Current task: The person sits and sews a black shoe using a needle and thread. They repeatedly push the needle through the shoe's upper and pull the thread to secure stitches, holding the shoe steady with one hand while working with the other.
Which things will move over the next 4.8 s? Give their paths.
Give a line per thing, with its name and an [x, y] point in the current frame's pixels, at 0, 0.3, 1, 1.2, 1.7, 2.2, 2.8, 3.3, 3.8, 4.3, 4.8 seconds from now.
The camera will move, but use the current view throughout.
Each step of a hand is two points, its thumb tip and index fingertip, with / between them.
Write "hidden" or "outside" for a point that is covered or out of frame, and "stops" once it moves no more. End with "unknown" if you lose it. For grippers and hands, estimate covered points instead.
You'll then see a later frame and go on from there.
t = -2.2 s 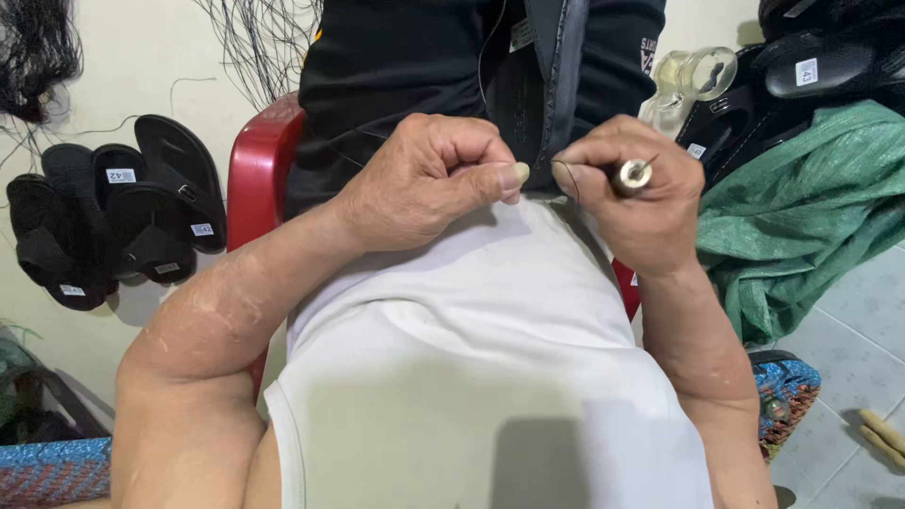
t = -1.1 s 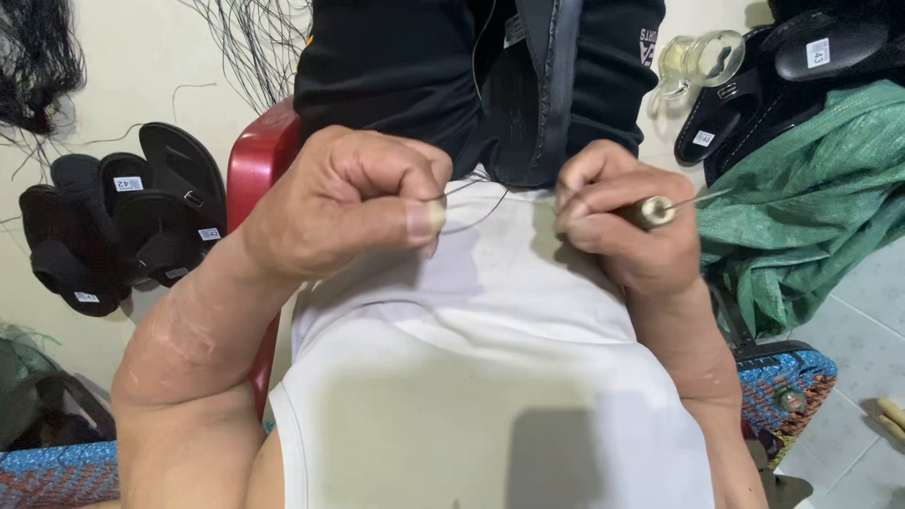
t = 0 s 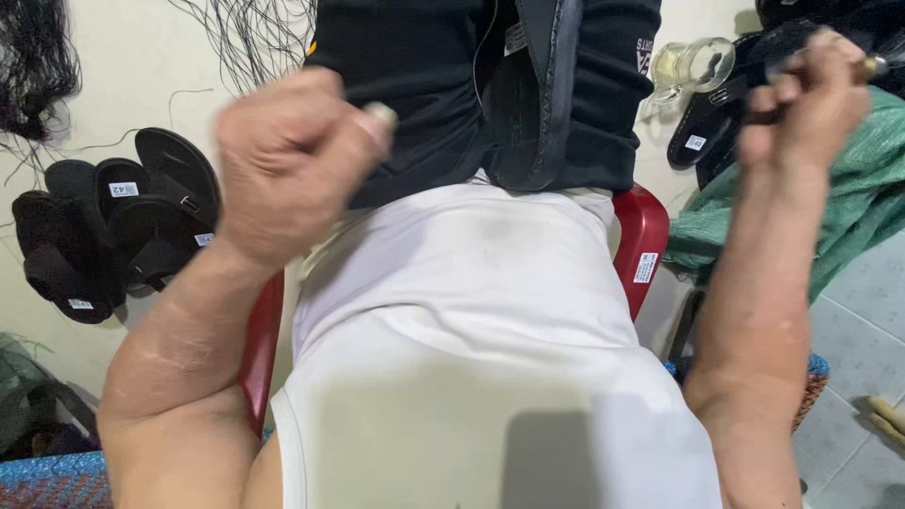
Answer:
stitching awl with brass collar: [865, 66] [816, 79] [655, 122] [644, 124] [656, 189] [570, 178] [597, 174] [535, 151] [569, 167] [584, 186] [612, 206]
black sewing thread: [460, 141] [392, 124] [533, 192] [517, 189] [543, 192] [447, 148] [383, 129] [383, 129] [494, 141] [517, 163] [558, 177]
left hand: [390, 112]/[380, 157] [126, 8]/[102, 87] [488, 136]/[479, 174] [489, 164]/[480, 191] [515, 183]/[494, 195] [274, 92]/[253, 54] [526, 190]/[521, 140] [512, 181]/[506, 132] [491, 130]/[517, 125] [511, 181]/[513, 180] [556, 156]/[559, 129]
right hand: [811, 43]/[819, 61] [853, 118]/[858, 126] [618, 128]/[594, 144] [597, 139]/[595, 167] [585, 186]/[597, 180] [564, 190]/[565, 174] [585, 166]/[572, 170] [540, 151]/[532, 156] [546, 173]/[557, 162] [570, 187]/[572, 175] [609, 206]/[607, 192]

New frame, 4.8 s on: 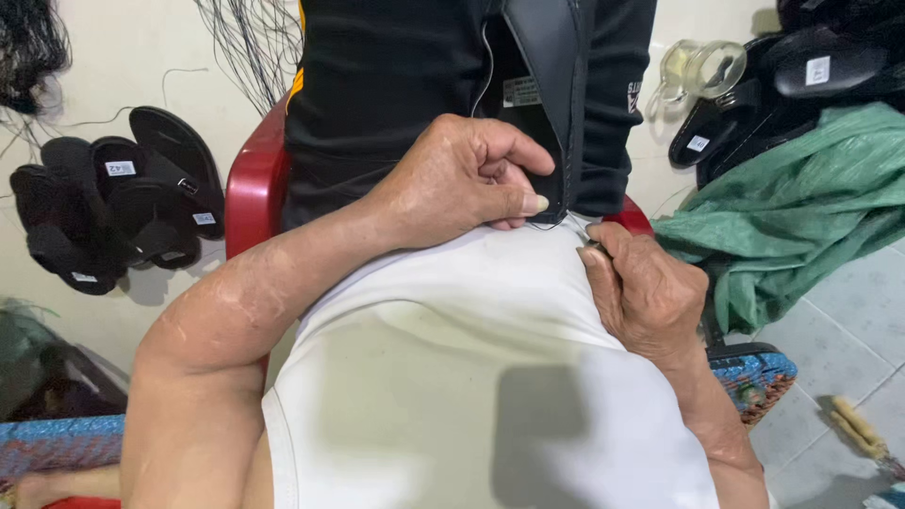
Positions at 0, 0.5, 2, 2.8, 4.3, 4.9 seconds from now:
stitching awl with brass collar: [597, 247] [616, 250] [870, 106] [654, 192] [568, 226] [586, 213]
black sewing thread: [544, 226] [563, 226] [495, 166] [550, 240] [384, 163] [384, 163]
left hand: [545, 204]/[550, 174] [495, 193]/[499, 179] [461, 173]/[413, 222] [483, 207]/[499, 230] [142, 97]/[71, 68] [526, 221]/[510, 171]
right hand: [593, 249]/[593, 232] [551, 241]/[586, 208] [829, 79]/[837, 85] [624, 191]/[588, 185] [558, 232]/[562, 211] [573, 207]/[573, 215]

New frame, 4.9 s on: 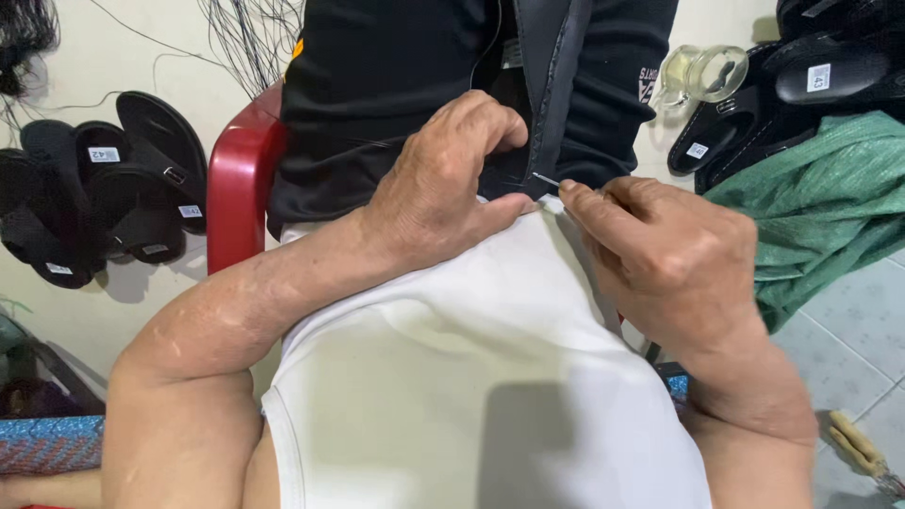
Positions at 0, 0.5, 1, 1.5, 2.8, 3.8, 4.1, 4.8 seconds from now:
stitching awl with brass collar: [591, 194] [531, 168] [521, 150] [564, 152] [634, 176] [673, 201] [734, 161] [858, 12]
black sewing thread: [379, 143] [379, 143] [438, 144] [503, 144] [546, 168] [579, 198] [584, 179] [624, 105]
black sandal with stitched edge: [540, 88] [533, 79] [539, 58] stops
left hand: [527, 204]/[511, 146] [506, 189]/[499, 139] [502, 170]/[503, 119] [513, 156]/[477, 156] [501, 127]/[507, 107] [546, 128]/[518, 158] [526, 164]/[508, 168] [502, 116]/[462, 151]
right hand: [577, 186]/[577, 196] [530, 168]/[521, 164] [516, 158]/[528, 155] [549, 155]/[558, 144] [561, 172]/[588, 144] [601, 241]/[603, 242] [681, 209]/[654, 198] [782, 4]/[789, 6]

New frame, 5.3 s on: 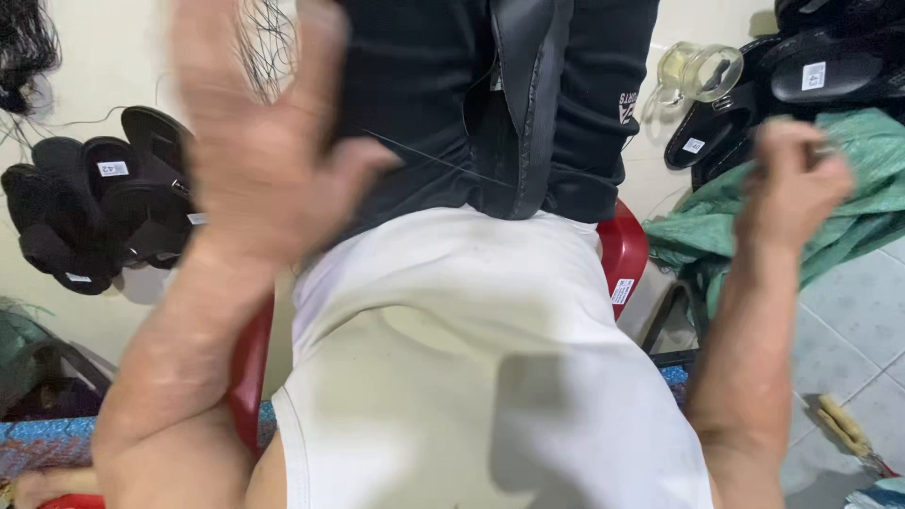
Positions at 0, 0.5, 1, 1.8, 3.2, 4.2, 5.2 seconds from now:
stitching awl with brass collar: [820, 150] [646, 153] [639, 217] [559, 201] [542, 186] [583, 204] [660, 224]
black sewing thread: [438, 160] [519, 226] [547, 224] [482, 188] [492, 164] [542, 190] [561, 216]
left hand: [405, 140]/[331, 14] [469, 159]/[477, 189] [525, 221]/[522, 219] [512, 218]/[493, 155] [490, 152]/[500, 141] [516, 171]/[504, 191] [510, 162]/[502, 180]
right hand: [779, 122]/[774, 151] [613, 159]/[585, 186] [580, 211]/[583, 207] [562, 215]/[555, 197] [540, 184]/[544, 179] [531, 223]/[536, 208] [592, 242]/[594, 234]

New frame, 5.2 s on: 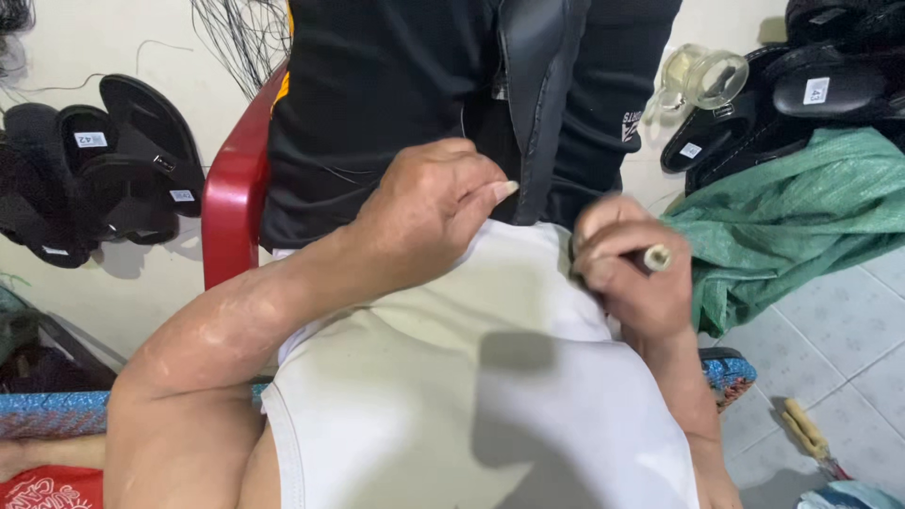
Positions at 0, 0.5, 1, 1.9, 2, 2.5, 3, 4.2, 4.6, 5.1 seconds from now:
stitching awl with brass collar: [653, 257] [573, 238] [874, 131] [653, 167] [653, 185] [597, 219] [560, 209] [536, 192] [551, 198] [640, 267]
black sewing thread: [557, 240] [505, 218] [400, 145] [506, 221] [511, 227] [412, 174] [488, 195] [462, 170] [493, 176] [559, 204]
left hand: [509, 184]/[500, 200] [514, 239]/[481, 261] [253, 94]/[290, 107] [466, 196]/[460, 223] [474, 196]/[466, 225] [99, 70]/[124, 109] [510, 226]/[492, 160] [497, 208]/[478, 209] [486, 173]/[489, 155] [518, 170]/[513, 161]
right hand: [585, 268]/[588, 260] [513, 222]/[513, 222] [841, 111]/[851, 106] [598, 179]/[601, 201] [591, 189]/[601, 222] [594, 228]/[600, 202] [563, 224]/[554, 208] [540, 196]/[544, 191] [534, 194]/[549, 195] [628, 264]/[633, 252]

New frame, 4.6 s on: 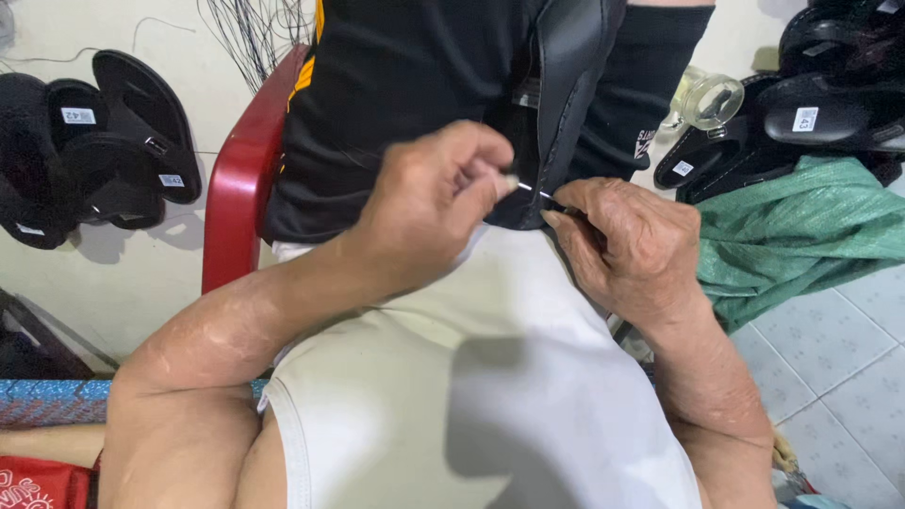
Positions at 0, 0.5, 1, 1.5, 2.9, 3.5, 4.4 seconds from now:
stitching awl with brass collar: [566, 209] [646, 281] [654, 276] [645, 233] [891, 104] [682, 206] [631, 224]
black sewing thread: [512, 184] [571, 216] [565, 240] [523, 225] [458, 172] [560, 236] [437, 169]
left hand: [505, 181]/[508, 163] [535, 180]/[530, 170] [533, 179]/[484, 208] [513, 226]/[488, 245] [386, 135]/[339, 193] [528, 243]/[531, 252] [129, 34]/[165, 61]
right hand: [550, 204]/[564, 206] [635, 278]/[639, 266] [580, 284]/[592, 287] [562, 230]/[545, 208] [854, 81]/[848, 101] [647, 209]/[607, 181] [635, 233]/[632, 199]

